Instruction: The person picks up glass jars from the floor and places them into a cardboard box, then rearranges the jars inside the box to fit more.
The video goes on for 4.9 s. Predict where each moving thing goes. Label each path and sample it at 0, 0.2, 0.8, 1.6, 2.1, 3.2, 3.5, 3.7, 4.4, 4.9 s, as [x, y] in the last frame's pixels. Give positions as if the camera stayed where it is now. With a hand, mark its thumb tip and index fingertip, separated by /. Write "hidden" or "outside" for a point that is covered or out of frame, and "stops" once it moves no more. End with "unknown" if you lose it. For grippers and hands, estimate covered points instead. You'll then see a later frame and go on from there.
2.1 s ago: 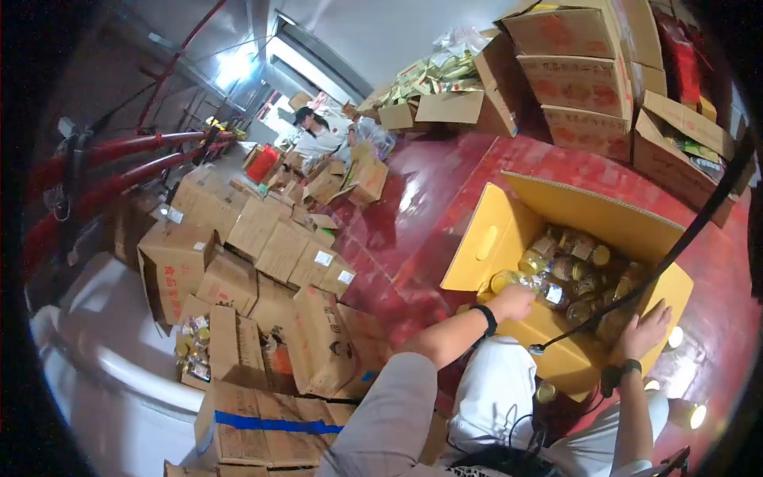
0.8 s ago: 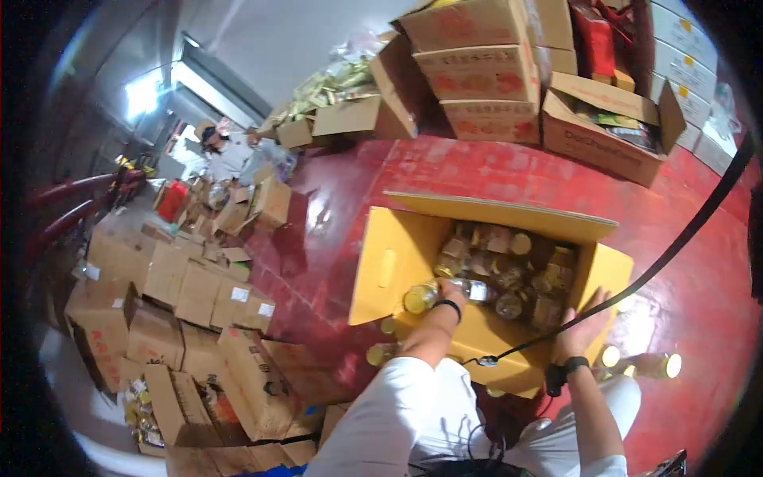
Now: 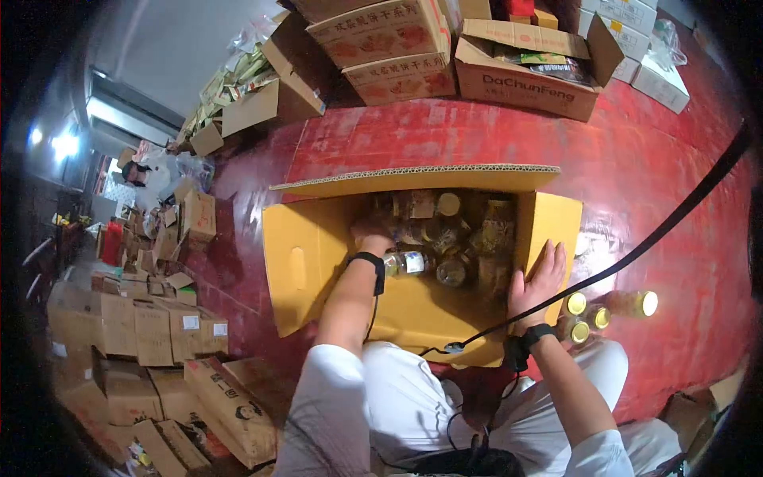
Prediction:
glass jar with gold lid and colorful label: [381, 219] [376, 224] [337, 299] [328, 301] stops
glass jar with gold lid: [451, 271] [451, 271] [451, 271] [451, 271] [454, 268] [450, 282] [464, 271] [458, 259] [463, 248] hidden
left hand: [393, 222]/[380, 207] [382, 235]/[368, 209] [336, 317]/[332, 298] [450, 303]/[444, 280] [449, 279]/[445, 273] [435, 272]/[438, 270] [463, 281]/[457, 276] [465, 275]/[456, 264] [468, 263]/[467, 255] [477, 247]/[475, 237]

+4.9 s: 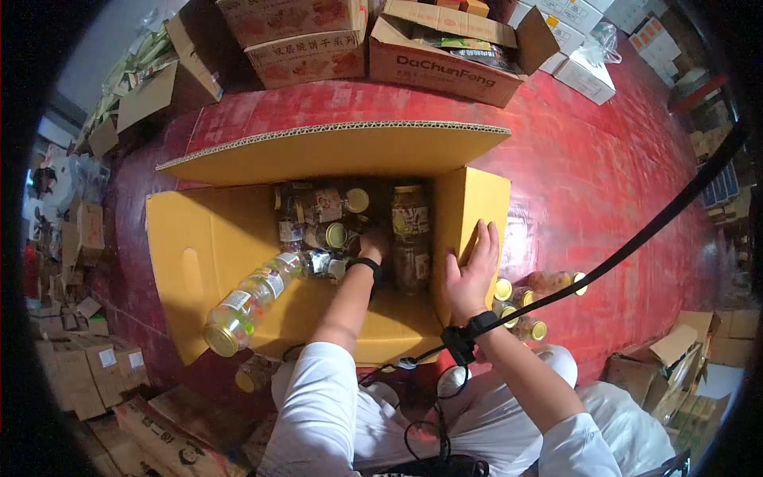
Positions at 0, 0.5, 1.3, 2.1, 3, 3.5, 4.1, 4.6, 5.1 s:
glass jar with gold lid: hidden hidden hidden hidden [375, 263] [377, 260] [381, 257] [383, 251] [371, 280]
glass jar with gold lid: hidden hidden [370, 264] [370, 271] [344, 267] [328, 265] stops
left hand: [388, 236]/[385, 226] [387, 228]/[386, 235] [359, 269]/[358, 266] [354, 277]/[354, 275] [357, 267]/[354, 268] [383, 275]/[384, 266] [391, 272]/[389, 258] [387, 260]/[388, 252] [363, 274]/[372, 266]
right hand: [453, 255]/[484, 222] [453, 255]/[484, 222] [453, 252]/[484, 221] [452, 250]/[483, 219] [453, 249]/[484, 217] [458, 248]/[482, 216] [456, 249]/[484, 217] [458, 248]/[484, 216] [452, 235]/[479, 206]

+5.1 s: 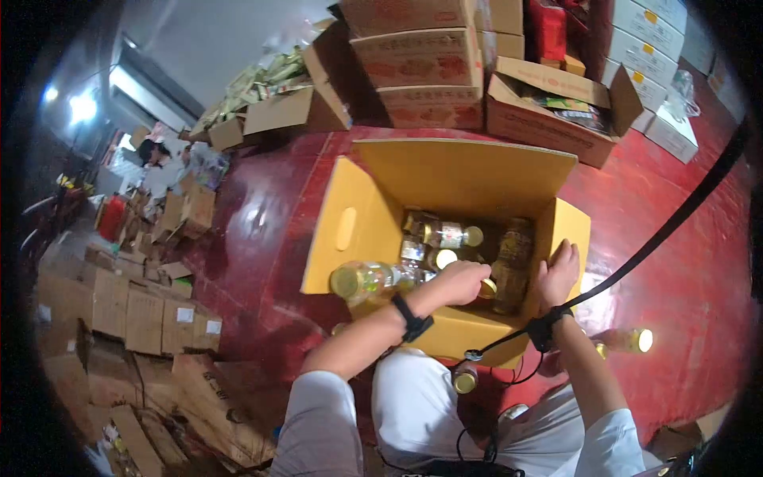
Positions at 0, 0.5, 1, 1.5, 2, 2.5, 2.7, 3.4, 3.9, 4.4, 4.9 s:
glass jar with gold lid: [480, 287] [323, 366] [339, 362] stops
glass jar with gold lid: [443, 277] [443, 277] [443, 277] [443, 277] [443, 277] [443, 277] [443, 277] [443, 277] [443, 277] [455, 276] [482, 275]
left hand: [475, 281]/[483, 277] [310, 370]/[308, 366] [326, 364]/[325, 358] [369, 328]/[362, 312] [429, 313]/[421, 283] [434, 298]/[415, 277] [433, 289]/[415, 278] [429, 279]/[418, 276] [427, 288]/[417, 285] [424, 280]/[417, 274] [428, 295]/[419, 289]
right hand: [546, 263]/[569, 240] [546, 244]/[563, 225] [547, 236]/[562, 219] [548, 236]/[562, 221] [546, 238]/[566, 219] [557, 240]/[567, 208] [547, 244]/[566, 209] [546, 252]/[564, 212] [430, 234]/[429, 226] [444, 292]/[453, 287] [469, 289]/[476, 285]

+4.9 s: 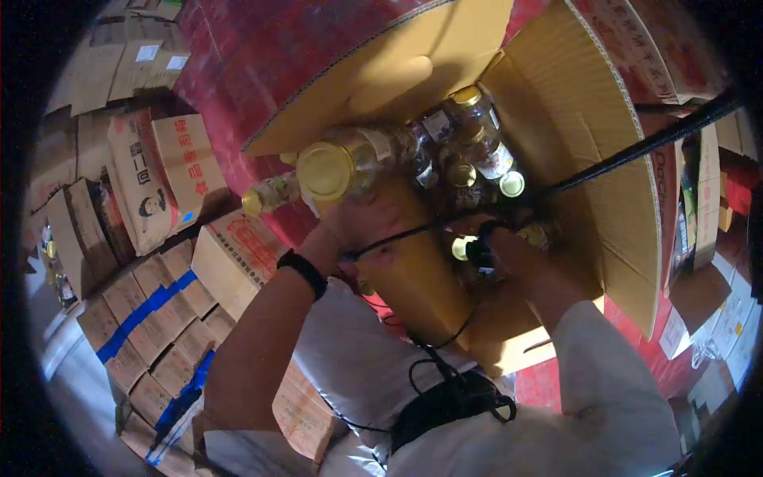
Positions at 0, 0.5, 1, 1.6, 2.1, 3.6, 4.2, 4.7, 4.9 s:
glass jar with gold lid and white label: hidden hidden [471, 207] [464, 198] [471, 217] [451, 241] [449, 235] stops
right hand: [441, 239]/[452, 233] [452, 236]/[465, 224] [461, 222]/[472, 213] [461, 210]/[471, 204] [466, 230]/[492, 223] [453, 211]/[439, 227] [441, 214]/[453, 212] [459, 206]/[465, 207] [483, 254]/[488, 246]

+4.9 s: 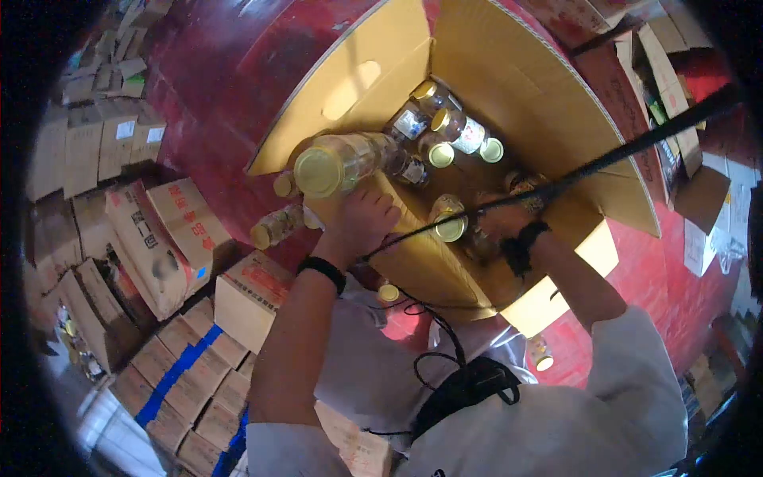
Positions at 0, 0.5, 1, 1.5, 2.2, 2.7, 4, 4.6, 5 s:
glass jar with gold lid: [483, 242] [488, 226] [486, 247] [485, 246] [488, 253] stops
glass jar with gold lid and white label: [448, 218] [448, 218] [448, 218] [448, 218] [410, 182] [452, 219] [456, 230] stops
right hand: [483, 223]/[485, 215] [475, 246]/[475, 241] [498, 264]/[467, 240] [484, 244]/[476, 217] [409, 200]/[400, 166] [451, 235]/[443, 210] [396, 168]/[398, 156] [394, 180]/[405, 154] [396, 178]/[405, 160]

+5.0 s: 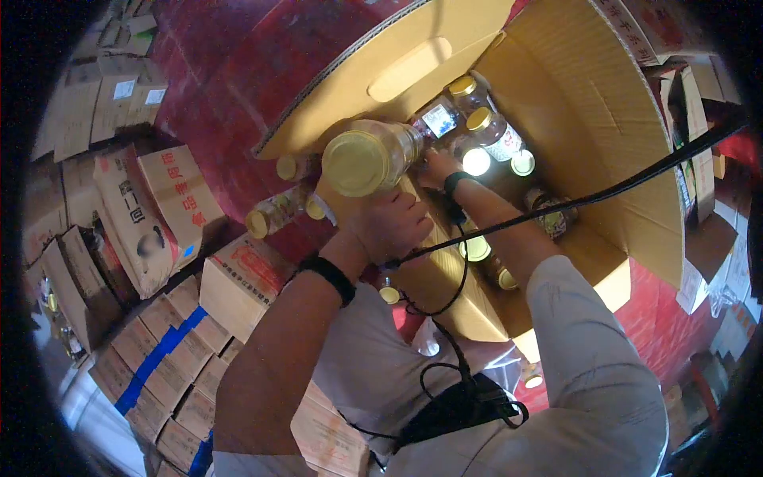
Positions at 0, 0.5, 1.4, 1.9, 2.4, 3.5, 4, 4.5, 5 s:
glass jar with gold lid and white label: [422, 173] [444, 174] [445, 176] [450, 170] stops
left hand: [416, 233]/[412, 228] [415, 232]/[410, 228] [425, 248]/[412, 228] [416, 248]/[410, 229] [418, 244]/[409, 228] [413, 238]/[415, 226] [419, 240]/[415, 229] [426, 235]/[425, 221] [416, 237]/[419, 227]
right hand: [416, 176]/[427, 157] [432, 177]/[435, 157] [433, 152]/[427, 157] [415, 152]/[426, 156] [417, 151]/[419, 144] [422, 152]/[429, 152] [428, 149]/[432, 153] [427, 144]/[430, 141] [422, 127]/[416, 114]

